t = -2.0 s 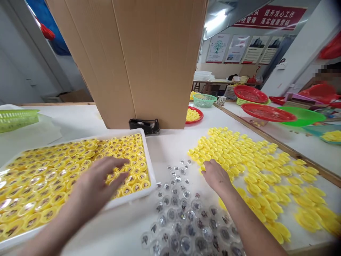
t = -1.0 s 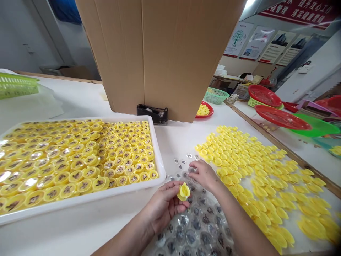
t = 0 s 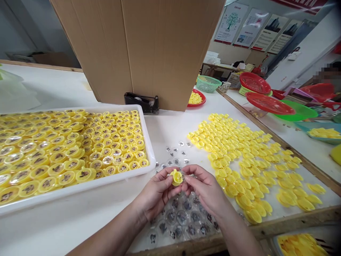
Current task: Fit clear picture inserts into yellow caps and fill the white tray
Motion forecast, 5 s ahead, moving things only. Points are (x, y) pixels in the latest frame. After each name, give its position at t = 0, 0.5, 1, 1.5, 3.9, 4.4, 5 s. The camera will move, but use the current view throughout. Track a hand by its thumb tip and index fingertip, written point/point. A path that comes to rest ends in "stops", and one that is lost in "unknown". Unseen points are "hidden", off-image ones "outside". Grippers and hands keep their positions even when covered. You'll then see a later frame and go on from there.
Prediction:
yellow plastic cap: (176, 178) (179, 184) (181, 185) (181, 184) (92, 109) hidden hidden
clear picture insert: (181, 175) (181, 184) (184, 186) (184, 186) hidden hidden hidden
yellow plastic cap: hidden hidden hidden hidden hidden (202, 143) (174, 177)
left hand: (177, 176)/(178, 170) (179, 180)/(177, 176) (182, 184)/(183, 175) (185, 189)/(186, 175) (100, 106)/(95, 106) (184, 192)/(184, 187) (171, 174)/(174, 170)
right hand: (185, 176)/(183, 173) (184, 188)/(175, 176) (185, 189)/(181, 182) (187, 188)/(181, 181) (204, 163)/(201, 162) (200, 145)/(202, 143) (197, 160)/(197, 162)

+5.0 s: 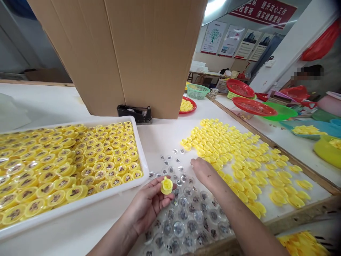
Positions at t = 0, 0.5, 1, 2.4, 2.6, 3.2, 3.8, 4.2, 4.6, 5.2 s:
yellow plastic cap: (167, 186) (165, 187) (164, 187) (169, 194) (169, 195) (168, 192) (170, 195) (150, 166) (78, 129) (80, 131)
clear picture insert: hidden (179, 151) (173, 151) (169, 195) (169, 196) (168, 195) (170, 198) hidden hidden hidden
left hand: (164, 184)/(168, 179) (163, 185)/(165, 179) (163, 183)/(165, 179) (172, 193)/(169, 188) (172, 194)/(171, 186) (173, 194)/(176, 186) (175, 199)/(173, 194) (151, 168)/(147, 162) (86, 128)/(80, 127) (83, 133)/(85, 131)
right hand: (190, 167)/(190, 168) (174, 175)/(173, 178) (171, 153)/(172, 152) (177, 199)/(171, 191) (177, 200)/(170, 191) (176, 199)/(167, 190) (174, 201)/(173, 199) (185, 190)/(183, 182) unknown

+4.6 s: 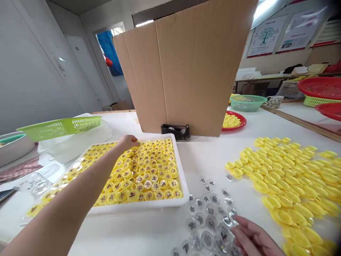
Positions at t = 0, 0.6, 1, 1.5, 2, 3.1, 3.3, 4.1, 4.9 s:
yellow plastic cap: hidden hidden hidden (239, 181) (229, 202) (207, 229) (208, 229) (211, 233) (211, 232)
clear picture insert: hidden hidden hidden hidden hidden (245, 206) (251, 212) (215, 234) (216, 234)
left hand: (141, 143)/(137, 142) (139, 147)/(139, 145) (162, 167)/(162, 159) (220, 249)/(230, 250) (205, 217)/(211, 219) (204, 220)/(210, 219) (205, 221)/(209, 218) (212, 234)/(214, 224) (213, 236)/(212, 222)

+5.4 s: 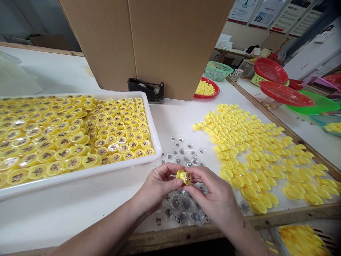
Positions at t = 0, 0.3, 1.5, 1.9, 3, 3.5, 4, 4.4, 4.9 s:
yellow plastic cap: (184, 177) (183, 177) (181, 177) (180, 177) (98, 125) (97, 143) (99, 154) hidden hidden
left hand: (186, 182)/(184, 171) (185, 181)/(184, 171) (186, 183)/(186, 170) (188, 185)/(182, 174) (101, 134)/(109, 125) (99, 152)/(109, 144) (106, 158)/(114, 153) (121, 158)/(128, 147) (199, 203)/(207, 202)

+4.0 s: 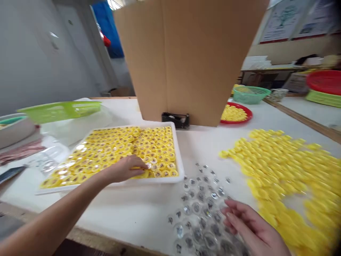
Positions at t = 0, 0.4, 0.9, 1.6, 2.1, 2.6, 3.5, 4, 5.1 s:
yellow plastic cap: hidden (271, 221) (266, 223) (261, 221) (203, 199) (199, 198) (202, 200) (205, 204) (205, 206)
clear picture insert: hidden hidden hidden hidden hidden (211, 206) (205, 202) (207, 208) hidden
left hand: (144, 173)/(148, 170) (153, 175)/(158, 167) (219, 239)/(229, 241) (201, 204)/(204, 202) (201, 194)/(206, 192) (197, 192)/(201, 190) (201, 198)/(203, 191) (206, 203)/(206, 193) (211, 213)/(206, 207)

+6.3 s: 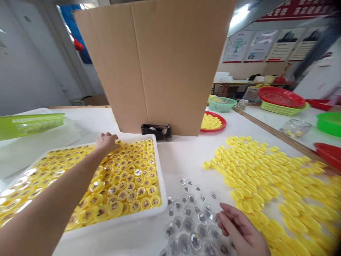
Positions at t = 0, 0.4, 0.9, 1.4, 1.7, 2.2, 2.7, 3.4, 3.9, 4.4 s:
yellow plastic cap: (206, 166) (207, 166) (188, 205) (183, 210) (184, 212) (185, 212) (188, 216) (190, 219) stops
clear picture insert: hidden hidden hidden hidden (189, 180) (192, 185) (189, 214) (193, 220) (196, 220) (192, 224)
left hand: (123, 141)/(117, 141) (148, 167)/(150, 158) (183, 201)/(186, 195) (178, 205)/(182, 201) (180, 205)/(183, 202) (180, 205)/(185, 202) (185, 209)/(191, 213) (188, 216)/(190, 213) (193, 223)/(191, 208) (194, 225)/(191, 214)
right hand: (223, 215)/(222, 208) (209, 165)/(207, 161) (193, 206)/(192, 200) (180, 181)/(181, 178) (186, 180)/(186, 174) (190, 181)/(187, 179) (193, 210)/(186, 207) (199, 225)/(182, 210) (197, 226)/(191, 217) (194, 229)/(191, 214)

